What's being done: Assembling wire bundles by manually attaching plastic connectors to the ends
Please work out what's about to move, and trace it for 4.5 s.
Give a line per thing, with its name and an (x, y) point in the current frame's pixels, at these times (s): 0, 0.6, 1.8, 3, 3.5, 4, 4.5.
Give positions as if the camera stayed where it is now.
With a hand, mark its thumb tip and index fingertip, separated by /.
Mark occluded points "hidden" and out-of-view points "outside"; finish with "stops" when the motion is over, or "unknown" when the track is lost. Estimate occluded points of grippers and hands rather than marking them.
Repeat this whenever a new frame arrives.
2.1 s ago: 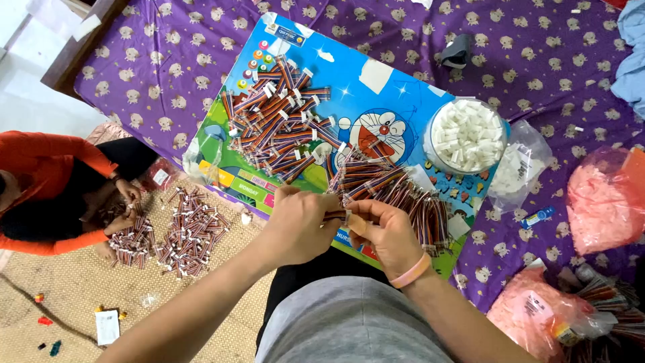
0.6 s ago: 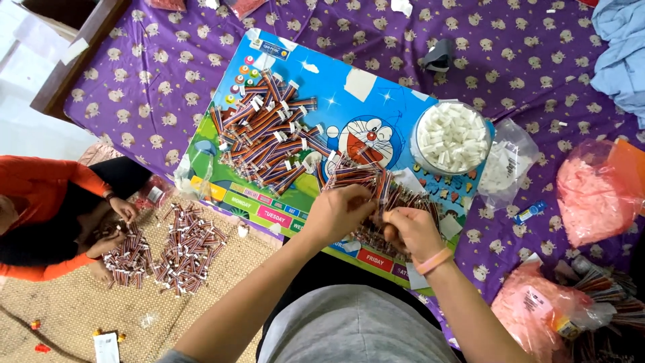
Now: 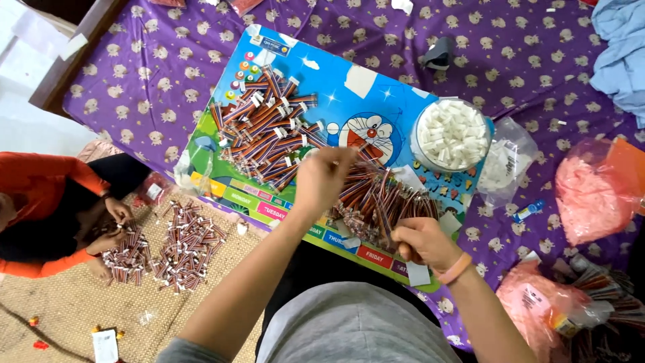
multicolored wire bundle: (383, 217) (362, 195) (328, 271) (323, 271) (325, 262) (319, 261) (317, 261)
left hand: (355, 157)/(356, 159) (369, 211)/(377, 207) (348, 245)/(354, 259) (335, 256)/(345, 262) (342, 263)/(352, 268) (333, 260)/(332, 273) (334, 259)/(335, 269)
right hand: (394, 237)/(394, 242) (364, 229)/(358, 229) (328, 227)/(319, 223) (346, 241)/(329, 235) (348, 252)/(336, 245) (351, 247)/(337, 241) (355, 243)/(342, 233)

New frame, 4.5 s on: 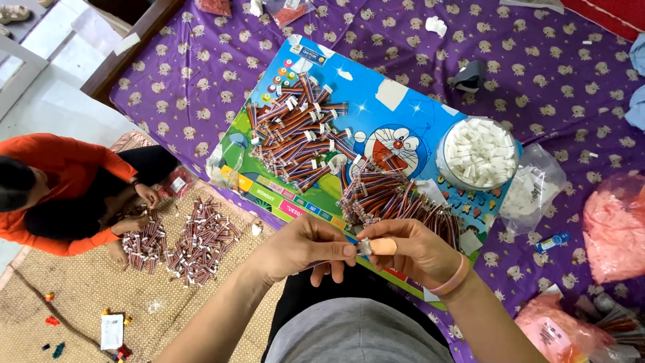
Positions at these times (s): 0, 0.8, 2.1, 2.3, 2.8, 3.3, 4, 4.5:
multicolored wire bundle: (338, 256) (333, 249) (336, 238) (339, 234) (337, 226) (339, 228) (335, 231) (332, 229)
white plastic connector: (366, 246) (360, 240) (358, 230) (356, 228) (350, 224) (353, 224) (348, 229) (344, 231)
left hand: (357, 254)/(357, 264) (350, 247)/(352, 256) (352, 240)/(351, 243) (354, 237)/(352, 244) (349, 234)/(349, 238) (345, 218)/(344, 232) (338, 228)/(340, 244) (333, 236)/(333, 246)
right hand: (376, 244)/(363, 234) (371, 239)/(359, 229) (366, 230)/(356, 222) (360, 230)/(357, 222) (353, 228)/(351, 219) (359, 223)/(353, 213) (350, 230)/(345, 221) (342, 231)/(338, 227)

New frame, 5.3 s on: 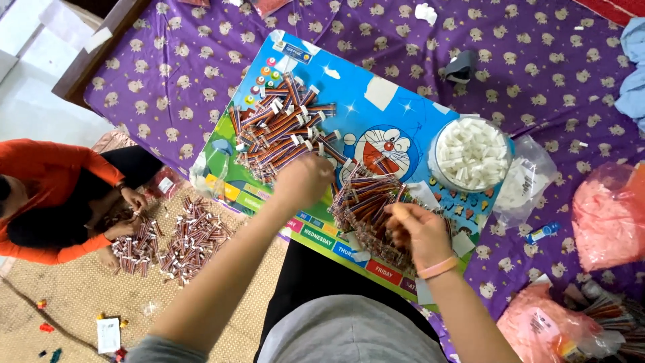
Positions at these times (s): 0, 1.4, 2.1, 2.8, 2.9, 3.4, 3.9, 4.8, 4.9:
multicolored wire bundle: hidden (355, 234) (343, 278) (345, 277) (344, 277) (340, 279) (333, 286) (326, 266) (327, 270)
left hand: (329, 178)/(332, 173) (365, 238)/(372, 239) (372, 266)/(364, 284) (373, 273)/(369, 290) (370, 272)/(364, 293) (363, 270)/(362, 291) (359, 268)/(363, 279) (341, 254)/(352, 260) (346, 261)/(353, 267)
right hand: (395, 206)/(387, 208) (349, 263)/(360, 279) (361, 242)/(353, 242) (359, 235)/(357, 245) (362, 234)/(362, 247) (358, 232)/(362, 253) (344, 242)/(345, 249) (358, 250)/(346, 237) (359, 243)/(348, 236)

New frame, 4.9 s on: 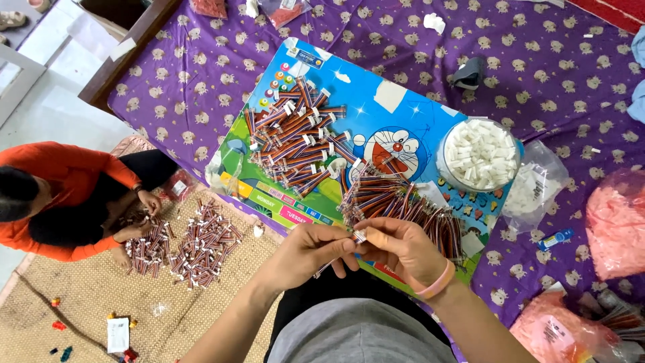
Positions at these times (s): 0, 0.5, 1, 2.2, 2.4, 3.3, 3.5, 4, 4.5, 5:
multicolored wire bundle: (336, 257) (343, 260) (329, 251) (329, 250) (328, 251) (330, 251) (333, 249) (340, 239) stops
white plastic connector: (360, 236) (369, 252) (360, 240) (360, 240) (358, 240) (358, 244) (358, 243) (353, 238) (353, 241) (352, 243)
left hand: (354, 247)/(361, 253) (365, 262)/(372, 267) (349, 248)/(349, 258) (349, 251)/(350, 256) (349, 252)/(350, 256) (346, 249)/(348, 255) (348, 254)/(349, 258) (347, 250)/(349, 255) (344, 248)/(349, 260) (342, 246)/(344, 257)
right hand: (366, 232)/(356, 226) (364, 246)/(351, 235) (372, 241)/(359, 228) (370, 240)/(360, 228) (368, 242)/(357, 228) (365, 248)/(356, 234) (363, 246)/(356, 234) (355, 244)/(351, 234) (353, 241)/(350, 234) (350, 246)/(348, 240)

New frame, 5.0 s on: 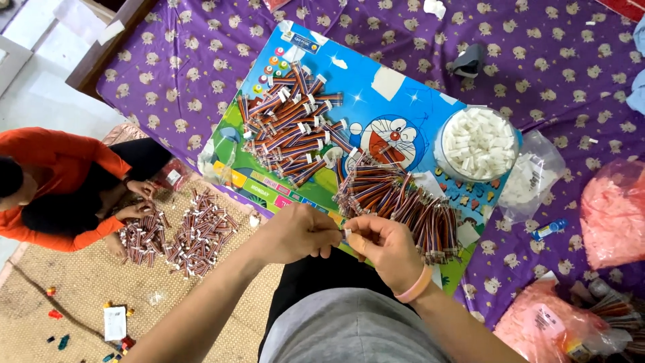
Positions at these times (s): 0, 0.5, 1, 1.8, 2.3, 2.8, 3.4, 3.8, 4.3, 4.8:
multicolored wire bundle: (335, 234) (333, 225) (339, 218) hidden hidden hidden hidden hidden hidden hidden
multicolored wire bundle: hidden hidden hidden hidden hidden hidden (364, 210) (365, 205) (349, 227) (349, 253)
white plastic connector: (348, 234) (347, 228) (348, 220) hidden hidden hidden hidden hidden hidden hidden
left hand: (338, 238)/(340, 248) (341, 231)/(335, 230) (342, 225)/(338, 225) (325, 191)/(327, 178) (358, 180)/(354, 184) (355, 196)/(349, 202) (366, 199)/(360, 214) (367, 224)/(377, 225) (355, 212)/(366, 216) (367, 236)/(370, 246)
right hand: (346, 237)/(345, 231) (350, 230)/(347, 221) (351, 222)/(348, 214) (463, 144)/(472, 138) (515, 111)/(501, 115) (492, 122)/(481, 118) (373, 212)/(371, 234) (363, 232)/(360, 244) (350, 251)/(347, 255) (360, 213)/(354, 217)

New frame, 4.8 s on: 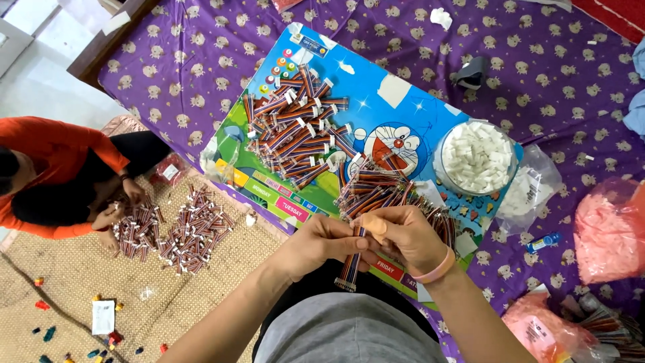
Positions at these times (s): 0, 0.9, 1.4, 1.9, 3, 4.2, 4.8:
multicolored wire bundle: (353, 259) (334, 231) (337, 248) (340, 243) (327, 234) (328, 235) (342, 227)
handful of white plastic connectors: hidden (377, 225) (380, 240) (391, 248) (393, 237) (387, 226) (382, 226)
left hand: (372, 244)/(375, 253) (351, 217)/(356, 225) (354, 236)/(360, 243) (356, 245)/(362, 248) (347, 234)/(349, 239) (346, 237)/(346, 243) (350, 233)/(346, 239)
right hand: (365, 219)/(359, 223) (378, 213)/(356, 202) (362, 235)/(355, 227) (372, 231)/(362, 227) (370, 229)/(358, 217) (364, 233)/(357, 221) (357, 227)/(355, 218)

